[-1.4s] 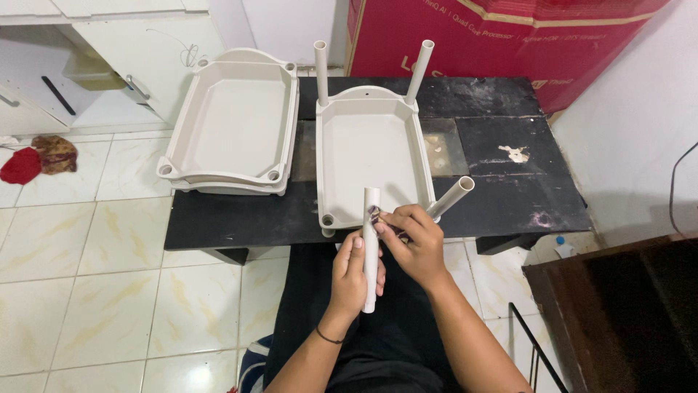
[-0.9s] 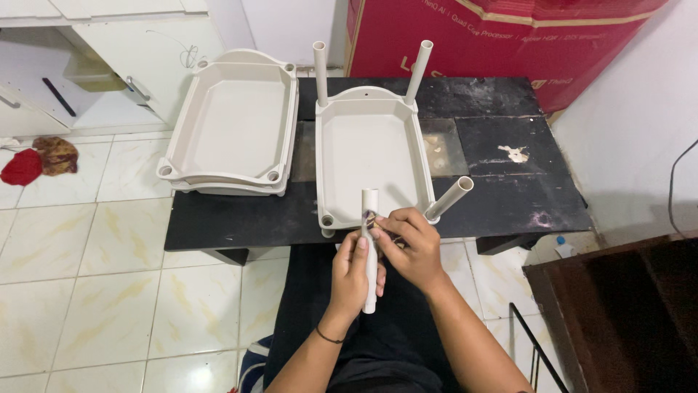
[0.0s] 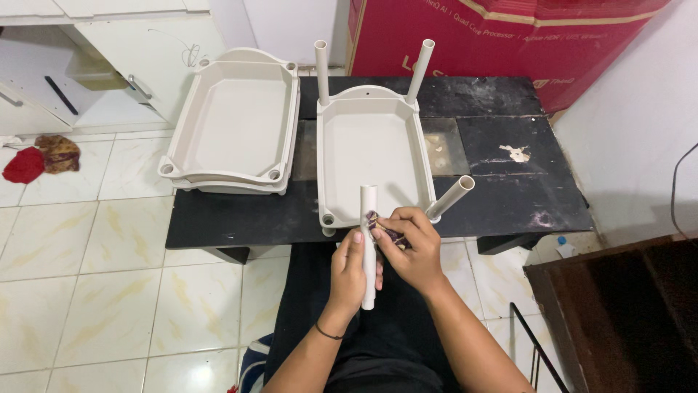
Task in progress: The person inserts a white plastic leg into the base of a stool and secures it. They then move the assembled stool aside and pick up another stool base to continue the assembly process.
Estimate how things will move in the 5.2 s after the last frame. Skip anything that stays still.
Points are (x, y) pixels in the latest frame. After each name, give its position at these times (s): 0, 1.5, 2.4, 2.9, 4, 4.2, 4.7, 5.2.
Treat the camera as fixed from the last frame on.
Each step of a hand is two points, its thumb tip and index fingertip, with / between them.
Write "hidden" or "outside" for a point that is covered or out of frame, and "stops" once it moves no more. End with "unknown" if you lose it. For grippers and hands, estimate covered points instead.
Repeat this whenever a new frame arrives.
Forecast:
small dark patterned cloth: (380, 225) (374, 224) (373, 224) (366, 232) (366, 230) (371, 225) (364, 232) (371, 226)
left hand: (355, 232)/(380, 240) (350, 234)/(375, 224) (353, 231)/(377, 223) (351, 228)/(378, 229) (347, 231)/(366, 215) (349, 234)/(366, 217) (349, 232)/(372, 229) (349, 232)/(357, 229)
right hand: (376, 229)/(382, 217) (376, 231)/(376, 218) (375, 230)/(376, 217) (370, 239)/(370, 226) (371, 238)/(371, 223) (374, 231)/(375, 217) (367, 240)/(368, 226) (374, 236)/(375, 223)

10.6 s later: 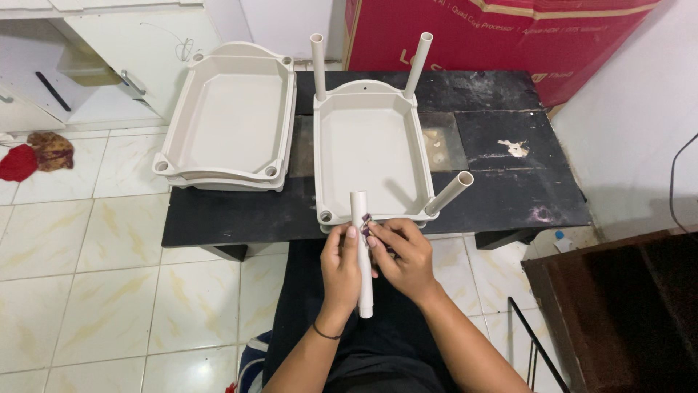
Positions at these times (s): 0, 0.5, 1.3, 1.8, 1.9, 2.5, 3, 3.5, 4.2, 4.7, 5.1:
small dark patterned cloth: (369, 228) (368, 239) (368, 233) (371, 231) (372, 228) (369, 236) (367, 234) (372, 233) (367, 240) (374, 238) (376, 241)
left hand: (352, 231)/(364, 232) (347, 226)/(350, 223) (350, 224)/(354, 216) (355, 234)/(356, 222) (356, 234)/(357, 223) (349, 228)/(360, 217) (347, 227)/(362, 213) (350, 233)/(356, 223) (351, 226)/(354, 214) (350, 232)/(358, 221) (354, 232)/(358, 220)

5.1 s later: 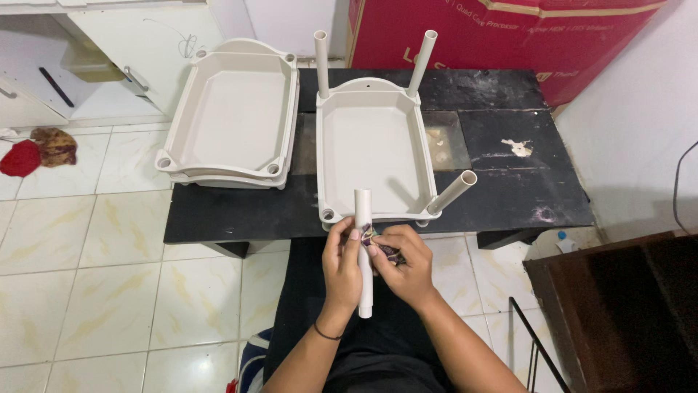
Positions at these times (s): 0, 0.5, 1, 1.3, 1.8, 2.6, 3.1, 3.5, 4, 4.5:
white plastic tube leg: (364, 253) (367, 251) (368, 248) (367, 248) (366, 248) (367, 242) stops
small dark patterned cloth: (377, 241) (381, 236) (382, 236) (382, 234) (380, 236) (383, 239) (379, 235) (376, 233) (380, 232) (388, 230)
right hand: (372, 246)/(378, 236) (375, 239)/(381, 231) (376, 239)/(380, 232) (377, 237)/(381, 231) (376, 241)/(378, 235) (374, 241)/(380, 221) (375, 240)/(376, 225) (373, 240)/(371, 221) (374, 239)/(374, 219) (381, 230)/(386, 211)

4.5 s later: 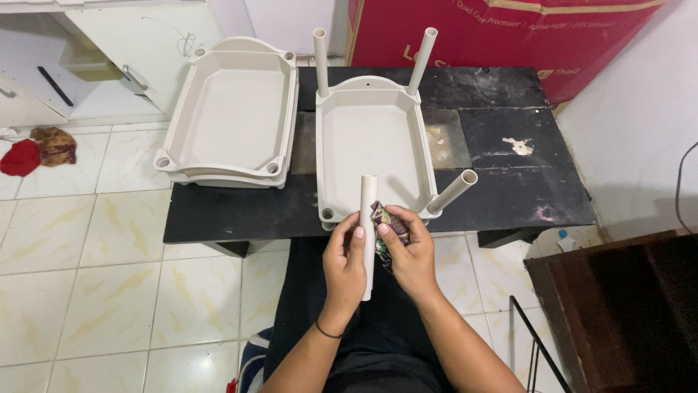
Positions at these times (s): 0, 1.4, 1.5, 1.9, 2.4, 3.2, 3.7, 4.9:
small dark patterned cloth: (388, 228) (370, 232) (370, 232) (369, 235) (375, 236) stops
left hand: (361, 230)/(361, 215) (345, 226)/(354, 212) (346, 225)/(354, 211) (346, 225)/(356, 210) (351, 228)/(359, 214) (350, 228)/(358, 221) (355, 229)/(362, 223) (358, 229)/(368, 216)
right hand: (381, 228)/(386, 209) (368, 242)/(370, 221) (367, 246)/(369, 222) (368, 247)/(370, 227) (372, 239)/(375, 229) stops

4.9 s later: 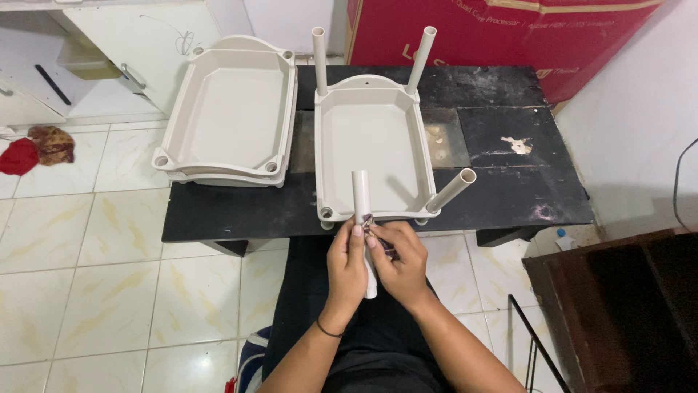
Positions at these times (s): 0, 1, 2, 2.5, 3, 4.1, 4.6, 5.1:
left hand: (358, 229)/(367, 215) (353, 228)/(359, 220) (355, 229)/(361, 213) (353, 228)/(357, 218) (350, 228)/(353, 218) (353, 229)/(357, 212) stops

